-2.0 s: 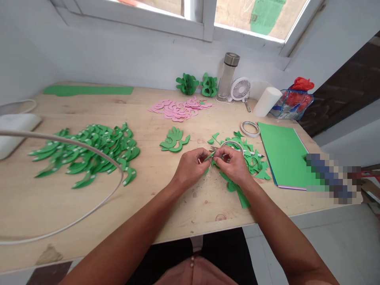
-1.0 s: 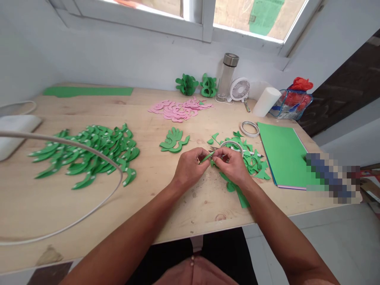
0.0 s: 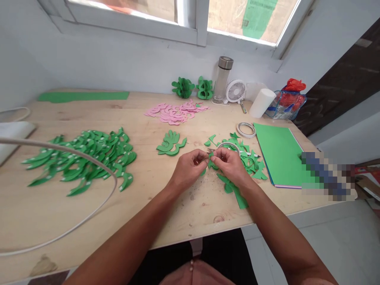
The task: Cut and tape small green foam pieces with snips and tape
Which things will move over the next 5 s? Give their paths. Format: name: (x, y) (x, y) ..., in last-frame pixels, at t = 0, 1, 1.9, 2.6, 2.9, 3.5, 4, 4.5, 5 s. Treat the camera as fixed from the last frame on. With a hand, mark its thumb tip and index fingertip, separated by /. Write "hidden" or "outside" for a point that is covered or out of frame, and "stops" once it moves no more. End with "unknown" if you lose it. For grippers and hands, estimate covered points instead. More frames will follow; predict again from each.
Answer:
small metal snips: (213, 152) (216, 154) (216, 154) (216, 151) (229, 141) (249, 145) (246, 145) (249, 149) (250, 149)
curved green foam piece: (206, 162) (202, 159) (198, 166) stops
left hand: (209, 161)/(209, 163) (196, 160)/(199, 155) (197, 159)/(195, 152) (193, 155)/(193, 149) (194, 155)/(196, 152) (203, 160)/(207, 158) (203, 160)/(207, 158) (216, 165)/(215, 167) (228, 165)/(228, 166)
right hand: (211, 158)/(214, 160) (227, 149)/(224, 150) (220, 157)/(219, 153) (220, 154)/(219, 155) (233, 145)/(230, 145) (252, 135)/(244, 138) (250, 134)/(240, 138) (252, 134)/(243, 137) (254, 135)/(245, 137)

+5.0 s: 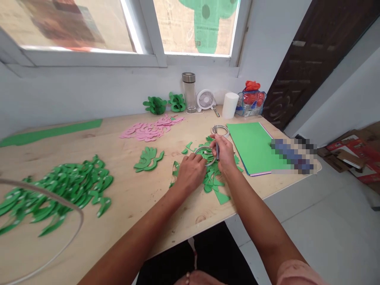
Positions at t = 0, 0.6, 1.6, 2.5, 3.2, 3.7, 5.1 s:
small metal snips: (217, 147) (220, 144) (215, 135) (217, 135) (214, 136) (213, 137) (211, 143)
white tape roll: (205, 156) (199, 146) (197, 146) (197, 146) (197, 147) (195, 149) (195, 149)
left hand: (205, 166)/(206, 167) (200, 157)/(201, 158) (197, 156)/(198, 158) (198, 156)/(198, 158) (198, 157)/(199, 157) (197, 156)/(198, 153) (193, 153)/(196, 149)
right hand: (216, 134)/(212, 138) (220, 132)/(215, 135) (204, 140)/(207, 141) (205, 139)/(208, 138) (201, 143)/(208, 144) (200, 145)/(206, 147) (211, 136)/(203, 143)

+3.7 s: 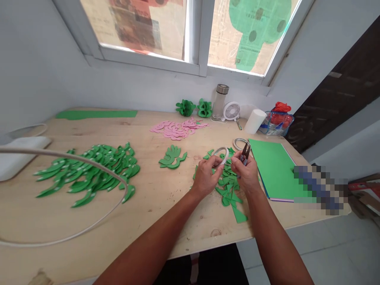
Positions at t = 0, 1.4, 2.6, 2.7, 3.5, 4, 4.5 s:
small metal snips: (245, 153) (240, 157) (231, 155) stops
right hand: (231, 158)/(235, 160) (243, 151)/(230, 156) (231, 154)/(225, 166) stops

